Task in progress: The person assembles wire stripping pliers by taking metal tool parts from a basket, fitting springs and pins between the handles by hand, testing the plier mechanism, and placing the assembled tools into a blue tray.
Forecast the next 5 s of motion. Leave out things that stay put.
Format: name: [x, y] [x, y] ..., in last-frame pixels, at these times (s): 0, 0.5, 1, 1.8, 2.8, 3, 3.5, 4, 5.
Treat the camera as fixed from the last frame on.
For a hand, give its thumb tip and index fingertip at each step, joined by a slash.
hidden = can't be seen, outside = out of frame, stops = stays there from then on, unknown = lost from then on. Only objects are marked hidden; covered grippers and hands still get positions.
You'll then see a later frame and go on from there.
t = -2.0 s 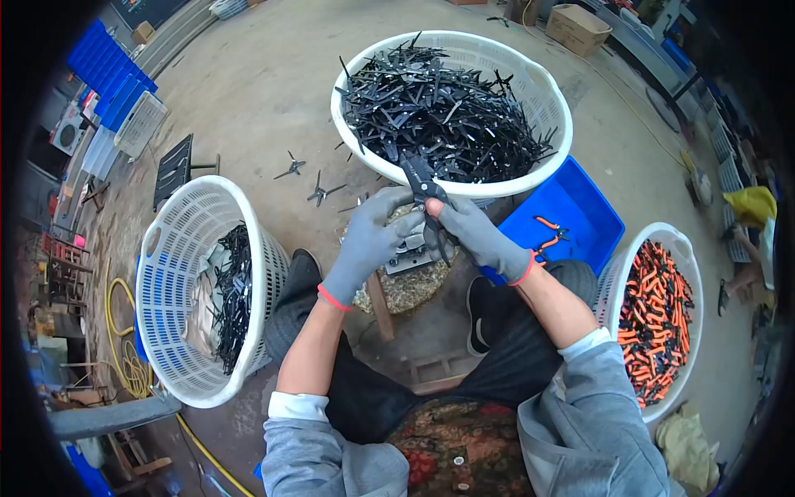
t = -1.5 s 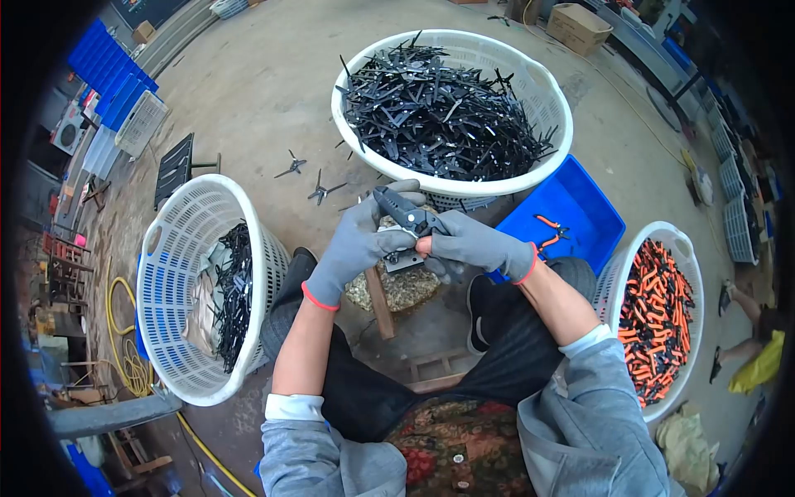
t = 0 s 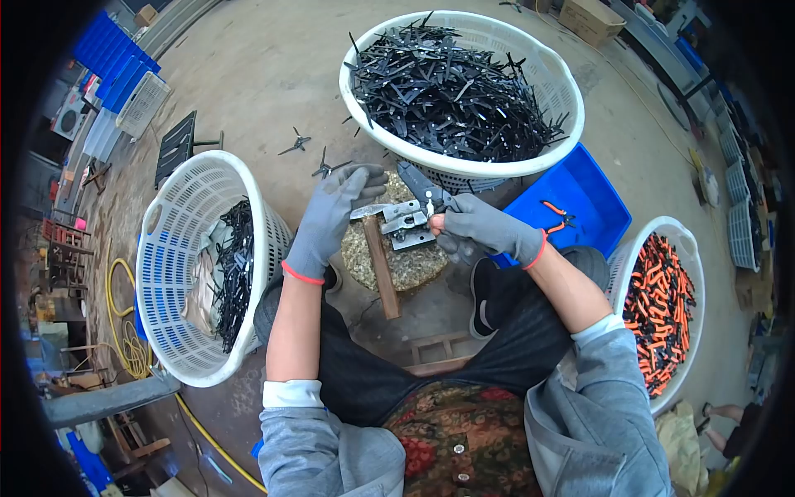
black metal wire stripper: [429, 195] [421, 195] [417, 186] [428, 188] [435, 179] [435, 208] [418, 204] [403, 211] [441, 196]
left hand: [365, 168]/[379, 172] [410, 200]/[415, 198] [411, 186]/[409, 194] [420, 197]/[427, 187] [347, 164]/[358, 162] [352, 162]/[363, 162] [355, 165]/[390, 172] [374, 178]/[403, 188] [339, 163]/[355, 163]
right hand: [430, 221]/[439, 235] [419, 213]/[428, 225] [421, 201]/[426, 199] [428, 210]/[430, 227] [444, 202]/[446, 199] [443, 219]/[452, 217] [422, 228]/[427, 244] [408, 236]/[406, 249] [449, 208]/[460, 209]

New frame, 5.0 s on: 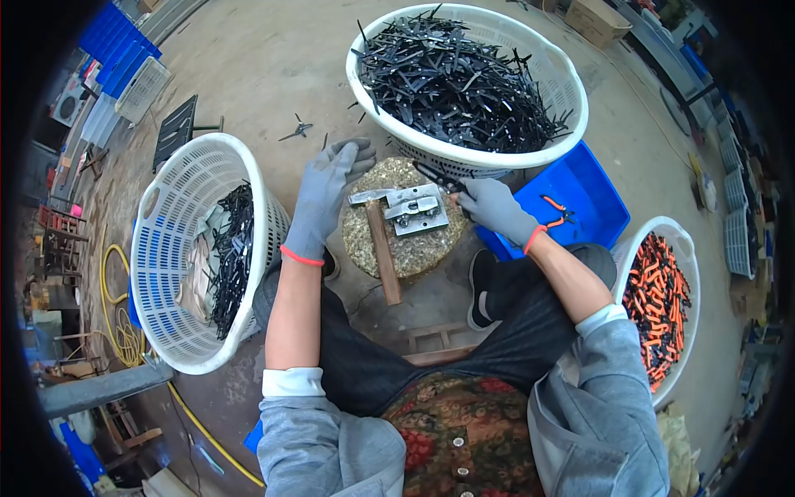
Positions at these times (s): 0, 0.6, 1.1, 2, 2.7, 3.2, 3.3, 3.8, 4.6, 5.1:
black metal wire stripper: [447, 183] [408, 184] hidden hidden hidden hidden hidden hidden hidden hidden
black metal wire stripper: hidden hidden hidden hidden [481, 97] [447, 137] [443, 130] [466, 122] [476, 124] [457, 156]
left hand: [350, 142]/[365, 144] [395, 159]/[417, 164] [212, 301]/[211, 296] [407, 182]/[411, 159] [402, 185]/[396, 176] [421, 146]/[425, 154] [416, 141]/[424, 154] [423, 150]/[430, 191] [439, 160]/[431, 143] [460, 182]/[461, 158]
right hand: [455, 194]/[466, 196] [411, 203]/[411, 215] [407, 211]/[405, 203] [473, 135]/[472, 137] [486, 97]/[486, 97] [462, 108]/[457, 112] [466, 114]/[456, 114] [485, 124]/[452, 132] [493, 125]/[442, 144] [457, 188]/[456, 200]

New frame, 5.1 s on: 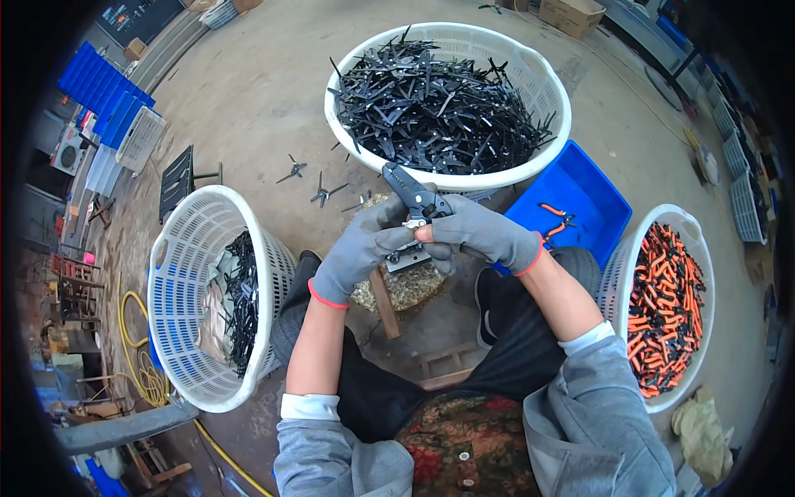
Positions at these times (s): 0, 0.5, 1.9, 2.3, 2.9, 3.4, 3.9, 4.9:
black metal wire stripper: [419, 199] [420, 216] [365, 230] hidden hidden hidden hidden hidden
black metal wire stripper: hidden hidden hidden hidden hidden hidden [511, 93] [316, 189]
left hand: [420, 228]/[428, 196] [416, 228]/[426, 207] [355, 223]/[375, 217] [232, 334]/[227, 339] [271, 246]/[271, 231] [401, 242]/[400, 224] [391, 236]/[384, 224] [301, 179]/[335, 173]
right hand: [421, 232]/[424, 242] [417, 247]/[422, 252] [386, 255]/[383, 239] [400, 264]/[404, 251] [415, 212]/[420, 205] [488, 142]/[495, 141] [519, 89]/[516, 95] [381, 228]/[384, 197]

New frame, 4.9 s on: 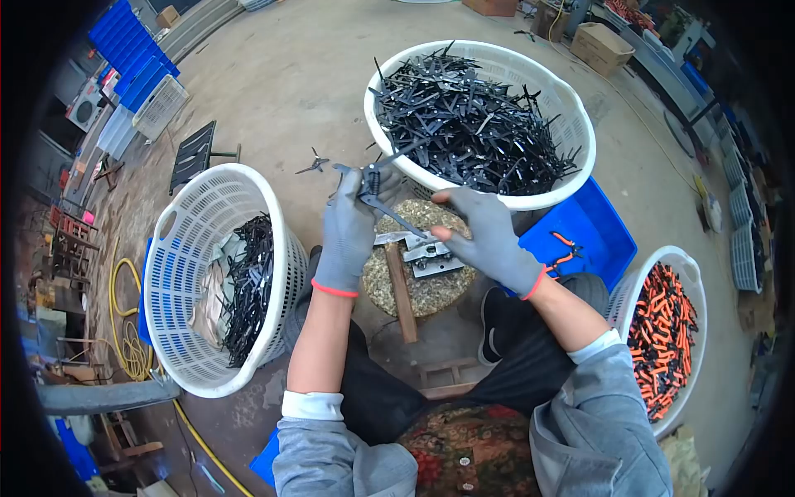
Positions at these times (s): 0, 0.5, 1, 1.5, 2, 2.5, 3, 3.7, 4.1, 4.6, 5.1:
black metal wire stripper: [370, 183] [467, 184] [469, 184] [462, 181] [444, 199] [445, 212] [462, 212] [448, 240] [429, 235] hidden hidden
left hand: [355, 170]/[387, 171] [419, 188]/[435, 210] [432, 213]/[438, 243] [447, 242]/[440, 251] [427, 207]/[426, 193] [437, 220]/[441, 209] [393, 194]/[399, 192] [386, 190]/[396, 194] [422, 212]/[441, 217] [240, 323]/[235, 323] [280, 255]/[281, 241]
right hand: [433, 232]/[439, 202] [479, 198]/[486, 207] [487, 196]/[463, 206] [470, 190]/[453, 208] [454, 212]/[443, 224] [446, 234]/[444, 247] [465, 229]/[469, 241] [465, 249]/[471, 249] [434, 259]/[439, 274] [434, 232]/[433, 231] [533, 173]/[531, 173]

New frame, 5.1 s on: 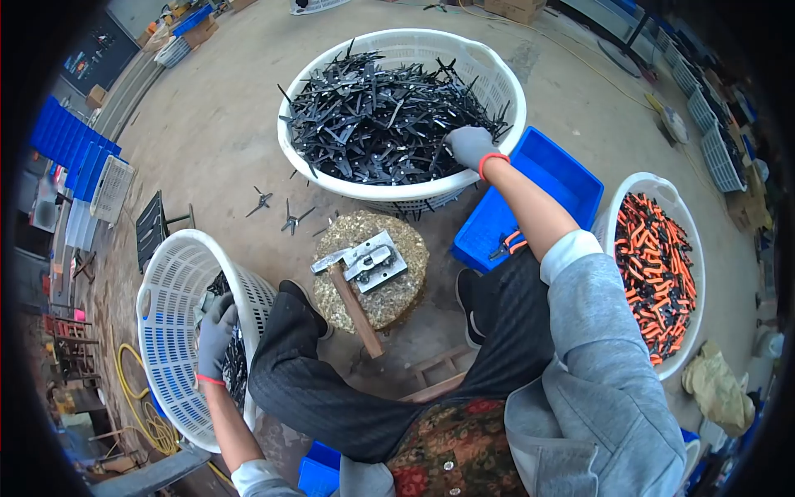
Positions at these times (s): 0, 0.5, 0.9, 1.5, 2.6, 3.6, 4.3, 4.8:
black metal wire stripper: hidden [458, 128] [396, 192] [349, 196] [370, 192] [345, 214] [357, 225] [383, 242]
left hand: [235, 309]/[234, 295] [350, 270]/[353, 255] [365, 230]/[358, 211] [360, 237]/[391, 262] [333, 236]/[354, 265] [346, 243]/[358, 230] [330, 229]/[341, 223] [288, 230]/[304, 225]
right hand: [458, 147]/[456, 147] [462, 132]/[460, 131] [386, 169]/[389, 169] [355, 204]/[349, 218] [386, 188]/[371, 215] [360, 221]/[361, 254] [362, 238]/[371, 259] [398, 250]/[405, 240]

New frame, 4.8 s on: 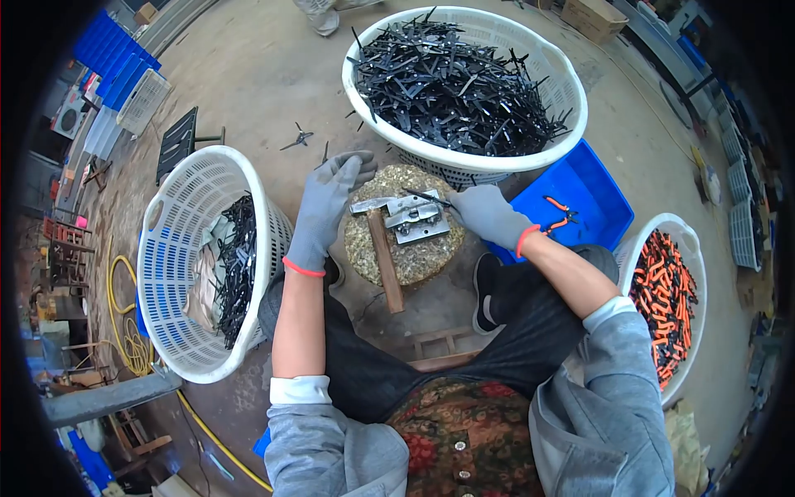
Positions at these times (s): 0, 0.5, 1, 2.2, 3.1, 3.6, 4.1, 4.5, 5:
black metal wire stripper: [435, 199] [443, 189] [408, 200] hidden hidden hidden hidden hidden hidden
black metal wire stripper: hidden hidden hidden hidden [444, 141] [446, 146] [453, 145] [425, 172] [421, 182]
left hand: [356, 155]/[368, 157] [360, 157]/[372, 161] [404, 179]/[419, 178] [397, 196]/[402, 185] [416, 181]/[425, 199] [444, 201]/[448, 227] [411, 178]/[419, 164] [422, 185]/[435, 189] [417, 181]/[437, 180]
right hand: [449, 210]/[456, 204] [444, 207]/[453, 224] [412, 225]/[420, 233] [495, 140]/[492, 136] [463, 150]/[459, 164] [464, 159]/[424, 165] [466, 160]/[438, 176] [432, 195]/[431, 218] [422, 207]/[422, 223]

